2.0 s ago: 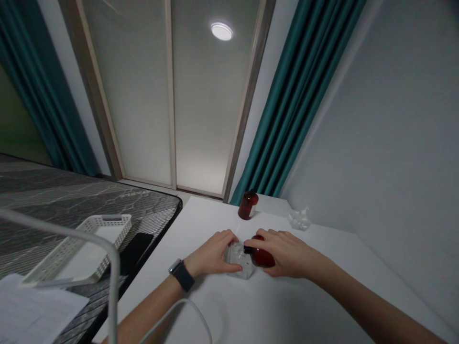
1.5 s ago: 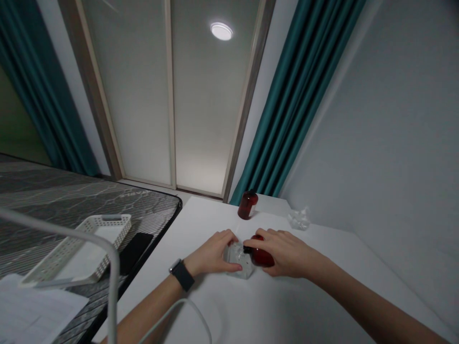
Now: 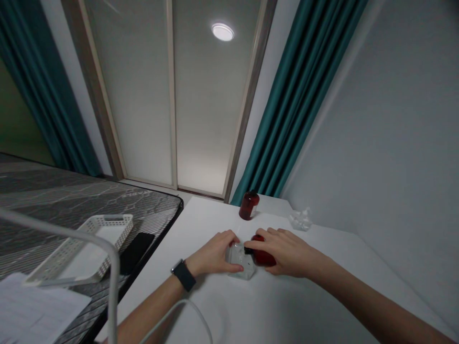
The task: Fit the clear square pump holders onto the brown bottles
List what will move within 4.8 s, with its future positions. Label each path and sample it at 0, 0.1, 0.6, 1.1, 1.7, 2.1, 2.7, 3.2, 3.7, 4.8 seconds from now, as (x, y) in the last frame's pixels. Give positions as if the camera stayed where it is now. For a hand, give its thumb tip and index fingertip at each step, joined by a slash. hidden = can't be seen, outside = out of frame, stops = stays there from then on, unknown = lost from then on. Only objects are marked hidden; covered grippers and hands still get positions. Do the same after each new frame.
brown bottle with white label: (265, 254) (265, 254) (265, 253) (265, 252) (266, 251) (266, 249) (266, 248) stops

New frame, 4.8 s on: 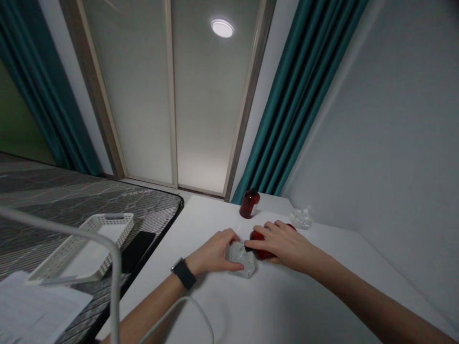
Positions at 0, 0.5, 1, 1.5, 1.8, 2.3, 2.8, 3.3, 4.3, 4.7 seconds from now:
right hand: (265, 255)/(245, 243) (267, 256)/(246, 243) (265, 253)/(247, 244) (263, 250)/(248, 245) (261, 249)/(247, 244) (259, 245)/(245, 243) (258, 245)/(246, 244) (259, 243)/(246, 244) (259, 237)/(245, 233) (258, 238)/(246, 233)

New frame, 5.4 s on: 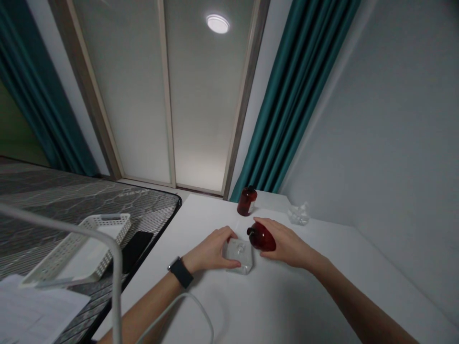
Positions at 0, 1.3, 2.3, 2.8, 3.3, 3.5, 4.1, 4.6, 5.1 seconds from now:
brown bottle with white label: (264, 238) (263, 237) (243, 216) (235, 221) (233, 217) (236, 217) (242, 215) stops
left hand: (238, 266)/(237, 244) (236, 264)/(235, 244) (222, 220)/(225, 217) (219, 219)/(223, 209) (227, 218)/(227, 208) (232, 215)/(228, 206) (241, 220)/(231, 208) (241, 229)/(235, 212) (241, 232)/(234, 211)
right hand: (263, 252)/(252, 221) (262, 237)/(271, 215) (239, 228)/(243, 203) (233, 235)/(237, 209) (242, 242)/(235, 219) (249, 226)/(246, 209) (248, 225)/(250, 212) (248, 231)/(251, 216) (249, 234)/(252, 217)

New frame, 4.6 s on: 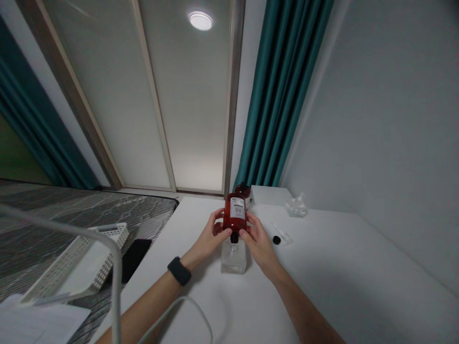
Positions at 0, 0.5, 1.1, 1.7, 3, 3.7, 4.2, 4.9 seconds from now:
brown bottle with white label: (235, 215) (235, 215) (235, 215) (235, 215) (234, 225) (233, 221) stops
left hand: (232, 228)/(226, 210) (232, 231)/(225, 210) (233, 232)/(225, 210) (233, 234)/(225, 209) (222, 222)/(225, 219) (222, 220)/(229, 220) (220, 220)/(224, 221) (231, 230)/(233, 232)
right hand: (240, 229)/(244, 214) (240, 232)/(245, 214) (241, 234)/(246, 214) (241, 235)/(245, 214) (248, 227)/(242, 219) (246, 228)/(243, 217) (254, 226)/(249, 216) (282, 247)/(273, 233)

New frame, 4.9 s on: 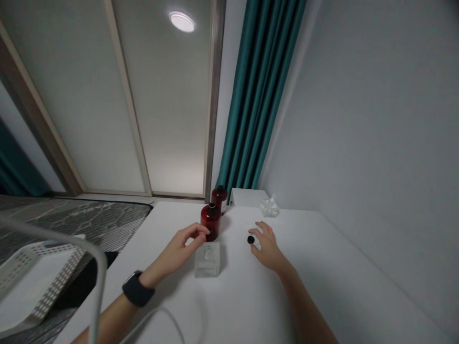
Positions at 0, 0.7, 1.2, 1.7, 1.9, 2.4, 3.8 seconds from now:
white pump head: (257, 238) (258, 240) (255, 233) (221, 248) (219, 248) (216, 246) (202, 248)
left hand: (206, 234)/(209, 235) (204, 253)/(209, 237) (207, 264)/(211, 241) (199, 253)/(203, 231) (204, 254)/(209, 244) (207, 251)/(210, 249) (205, 271)/(208, 244)
right hand: (256, 247)/(249, 234) (262, 248)/(251, 234) (256, 239)/(247, 228) (233, 250)/(223, 247) (233, 247)/(222, 245) (229, 243)/(224, 239) (213, 244)/(198, 240)

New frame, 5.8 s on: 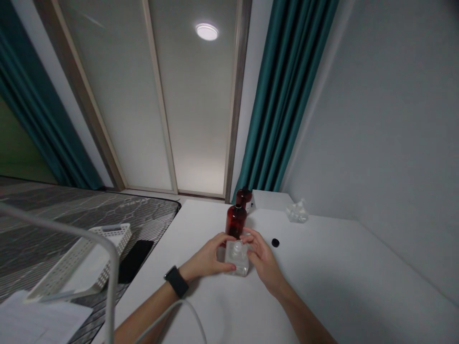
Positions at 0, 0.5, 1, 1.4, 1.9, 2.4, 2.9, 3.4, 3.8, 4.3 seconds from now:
right hand: (246, 252)/(243, 230) (244, 253)/(241, 232) (243, 256)/(240, 230) (239, 254)/(238, 231) (239, 252)/(237, 232) (239, 253)/(236, 235) (243, 251)/(237, 239) (241, 257)/(233, 241) (240, 255)/(230, 241) (243, 254)/(241, 230)

